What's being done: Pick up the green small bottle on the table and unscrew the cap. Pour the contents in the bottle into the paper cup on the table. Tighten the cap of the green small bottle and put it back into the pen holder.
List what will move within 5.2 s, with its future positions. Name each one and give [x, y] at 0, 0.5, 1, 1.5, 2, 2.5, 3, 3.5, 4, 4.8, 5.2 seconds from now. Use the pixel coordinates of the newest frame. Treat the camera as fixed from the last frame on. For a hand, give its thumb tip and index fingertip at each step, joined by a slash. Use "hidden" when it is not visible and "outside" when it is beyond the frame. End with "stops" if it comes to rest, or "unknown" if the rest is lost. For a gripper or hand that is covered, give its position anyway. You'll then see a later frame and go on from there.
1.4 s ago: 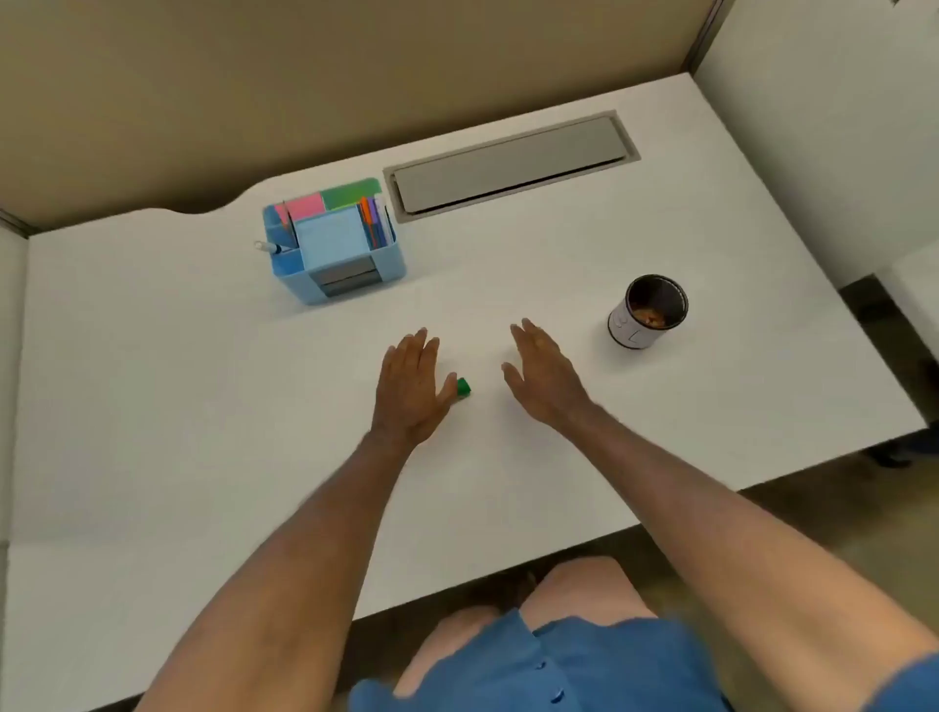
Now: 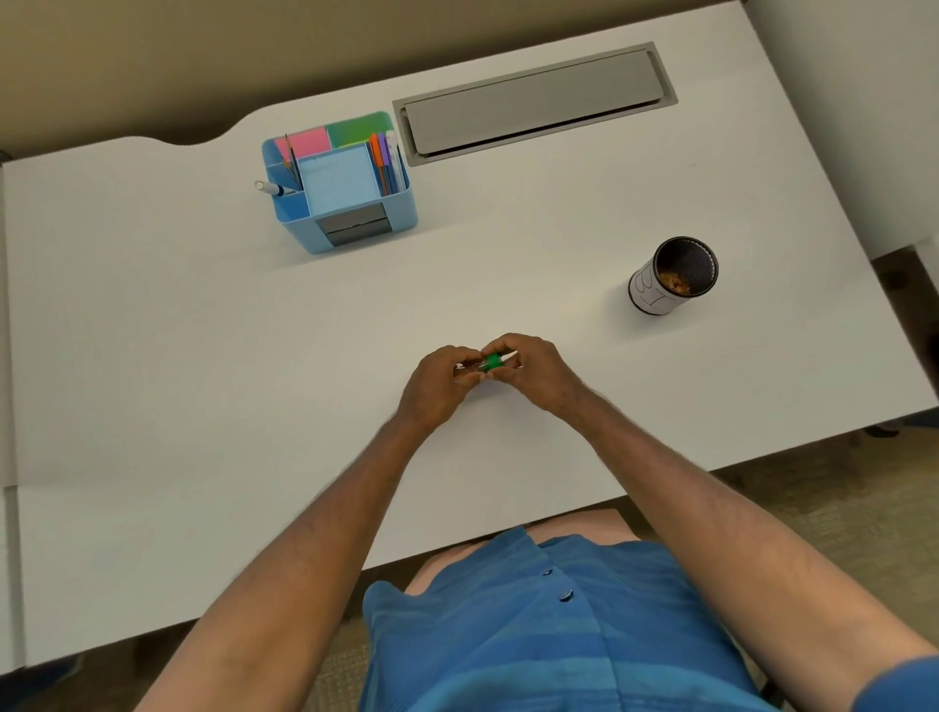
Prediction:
small clear bottle: [469, 366] [475, 377] [474, 376] [455, 375] [477, 374] [622, 323] [720, 279] [715, 276] [724, 274] [595, 344] [569, 345]
green bottle cap: [493, 361] [501, 369] [502, 364] [513, 341] [513, 343] [513, 343] [513, 343] [513, 343] [513, 343] [543, 327] [538, 334]
left hand: [482, 374]/[479, 358] [489, 382]/[494, 368] [483, 384]/[484, 370] [465, 385]/[464, 372] [488, 382]/[484, 367] [641, 323]/[636, 311] [710, 301]/[660, 235] [701, 296]/[676, 244] [636, 299]/[608, 258] [544, 326]/[541, 319] [533, 336]/[532, 333]
right hand: [490, 374]/[485, 359] [502, 387]/[493, 370] [504, 377]/[495, 361] [519, 353]/[507, 344] [529, 349]/[523, 324] [640, 332]/[647, 310] [724, 285]/[727, 274] [717, 288]/[718, 268] [730, 290]/[732, 264] [599, 353]/[586, 327] [570, 352]/[558, 323]

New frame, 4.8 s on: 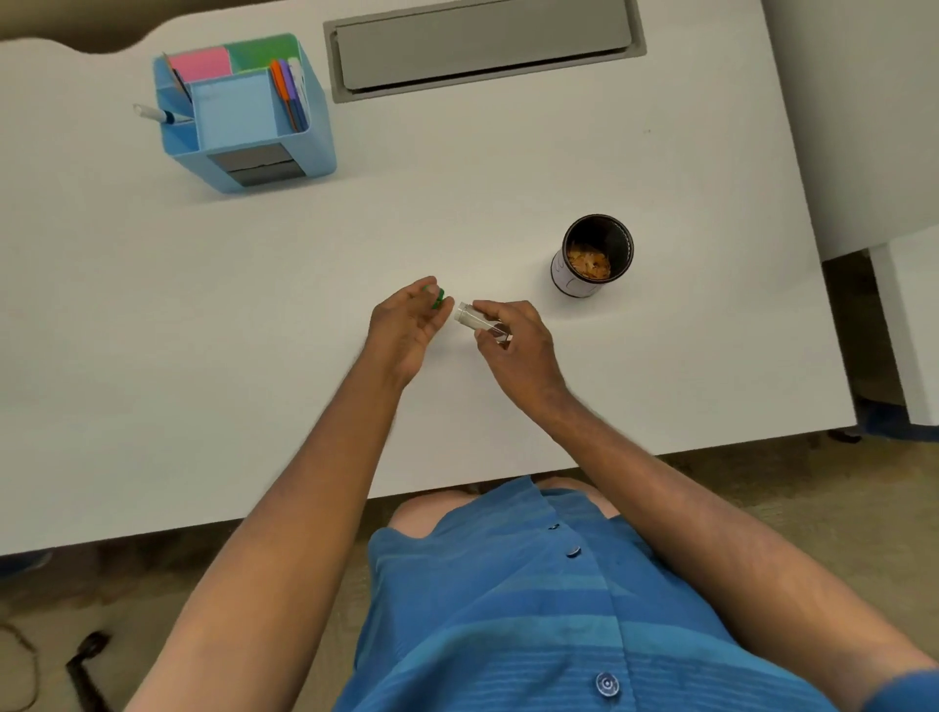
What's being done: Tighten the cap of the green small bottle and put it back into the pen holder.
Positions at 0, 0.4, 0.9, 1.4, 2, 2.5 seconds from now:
small clear bottle: [481, 323] [451, 321] [386, 312] [311, 279] [180, 100] hidden
green bottle cap: [439, 298] [424, 305] [364, 304] [293, 272] [163, 88] [177, 135]
left hand: [438, 298]/[438, 289] [416, 307]/[418, 304] [348, 296]/[362, 301] [280, 263]/[293, 268] [151, 139]/[153, 147] [168, 145]/[170, 136]
right hand: [484, 333]/[475, 303] [450, 329]/[443, 296] [378, 324]/[367, 292] [304, 290]/[299, 263] [165, 117]/[153, 75] [176, 143]/[176, 130]

